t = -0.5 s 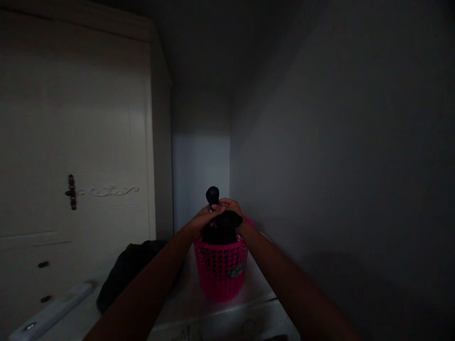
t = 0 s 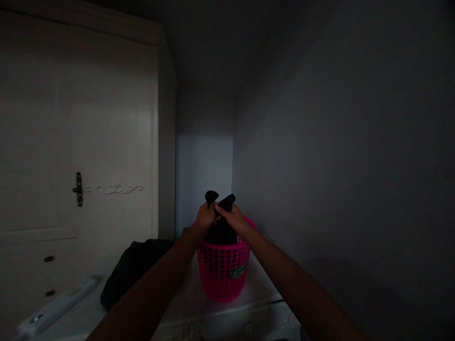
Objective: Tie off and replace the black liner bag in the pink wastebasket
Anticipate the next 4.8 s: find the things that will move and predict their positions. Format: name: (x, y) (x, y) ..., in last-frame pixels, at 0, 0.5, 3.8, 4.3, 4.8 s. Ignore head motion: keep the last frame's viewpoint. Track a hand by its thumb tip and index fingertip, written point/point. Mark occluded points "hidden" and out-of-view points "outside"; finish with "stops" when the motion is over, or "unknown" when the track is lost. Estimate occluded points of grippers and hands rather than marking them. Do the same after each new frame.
black liner bag with trash: (221, 227) (222, 230) (262, 274) stops
empty black liner bag: (136, 268) (136, 268) hidden (168, 242) (193, 223)
right hand: (216, 207)/(215, 207) (217, 213)/(217, 217) (241, 237)/(243, 244) (207, 208)/(204, 202) (234, 212)/(231, 209)

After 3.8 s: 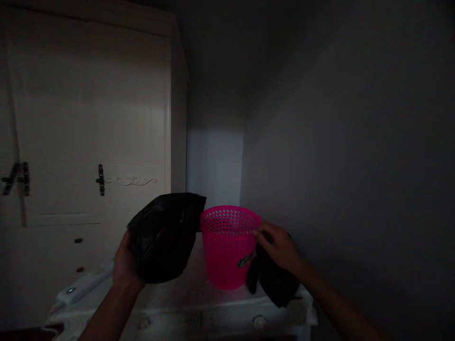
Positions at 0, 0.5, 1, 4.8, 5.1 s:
empty black liner bag: hidden (189, 230) (214, 213) hidden (218, 237)
right hand: (255, 232)/(256, 238) (221, 201)/(217, 195) (246, 207)/(243, 203) unknown

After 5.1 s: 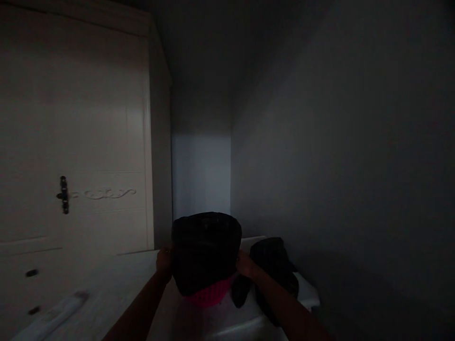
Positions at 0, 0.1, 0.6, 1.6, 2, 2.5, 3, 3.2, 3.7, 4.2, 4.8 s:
empty black liner bag: (206, 252) (204, 259) stops
left hand: (179, 245)/(178, 251) (179, 252)/(177, 258) (218, 258)/(210, 260) (166, 298)/(168, 282) (171, 296)/(173, 291) (172, 299)/(172, 298) stops
right hand: (225, 260)/(220, 256) (230, 264)/(223, 258) (214, 222)/(211, 216) unknown

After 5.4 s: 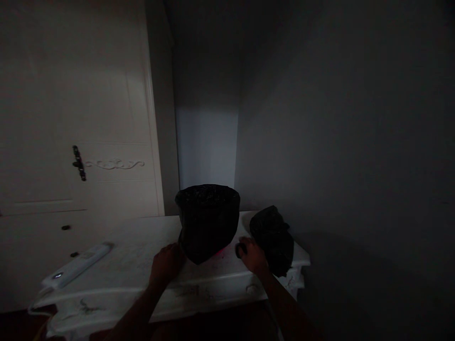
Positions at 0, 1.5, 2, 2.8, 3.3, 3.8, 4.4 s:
black liner bag with trash: (272, 240) (268, 233) (260, 231) (257, 238) stops
empty black liner bag: (208, 223) (208, 223) (208, 223) (204, 208) (202, 193) (206, 189) (195, 172)
left hand: (181, 252)/(180, 252) (181, 254)/(181, 243) (173, 244)/(176, 238) (177, 187)/(177, 193) (175, 179)/(177, 175) (183, 176)/(183, 171) (186, 178)/(168, 161)
right hand: (241, 248)/(239, 240) (263, 241)/(273, 225) (261, 224)/(258, 212) (235, 176)/(233, 177) (221, 157)/(218, 158) (230, 159)/(225, 156) (192, 156)/(169, 139)

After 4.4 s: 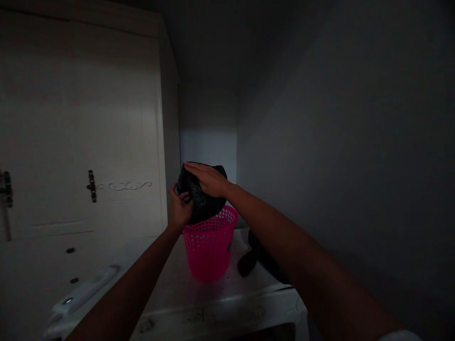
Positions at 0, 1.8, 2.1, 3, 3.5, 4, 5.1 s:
black liner bag with trash: (261, 257) (229, 187) (212, 216) (217, 224) (218, 221) (212, 215) (197, 229)
empty black liner bag: (203, 194) (117, 281) stops
left hand: (194, 199)/(178, 184) (190, 219)/(187, 214) unknown
right hand: (199, 180)/(181, 167) (243, 170)/(240, 164) (220, 199)/(213, 194) (228, 213)/(227, 216) (239, 211)/(234, 211) (244, 203)/(243, 194) (219, 209)/(211, 205)

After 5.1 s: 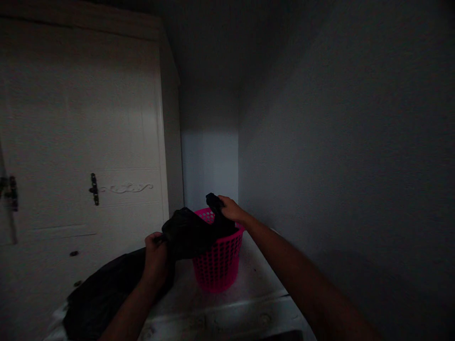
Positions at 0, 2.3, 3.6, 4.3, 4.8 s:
black liner bag with trash: (199, 233) (220, 251) stops
left hand: (177, 238)/(173, 231) (193, 268)/(185, 251) (198, 273)/(201, 269) stops
right hand: (222, 212)/(213, 208) (252, 265)/(245, 263) stops

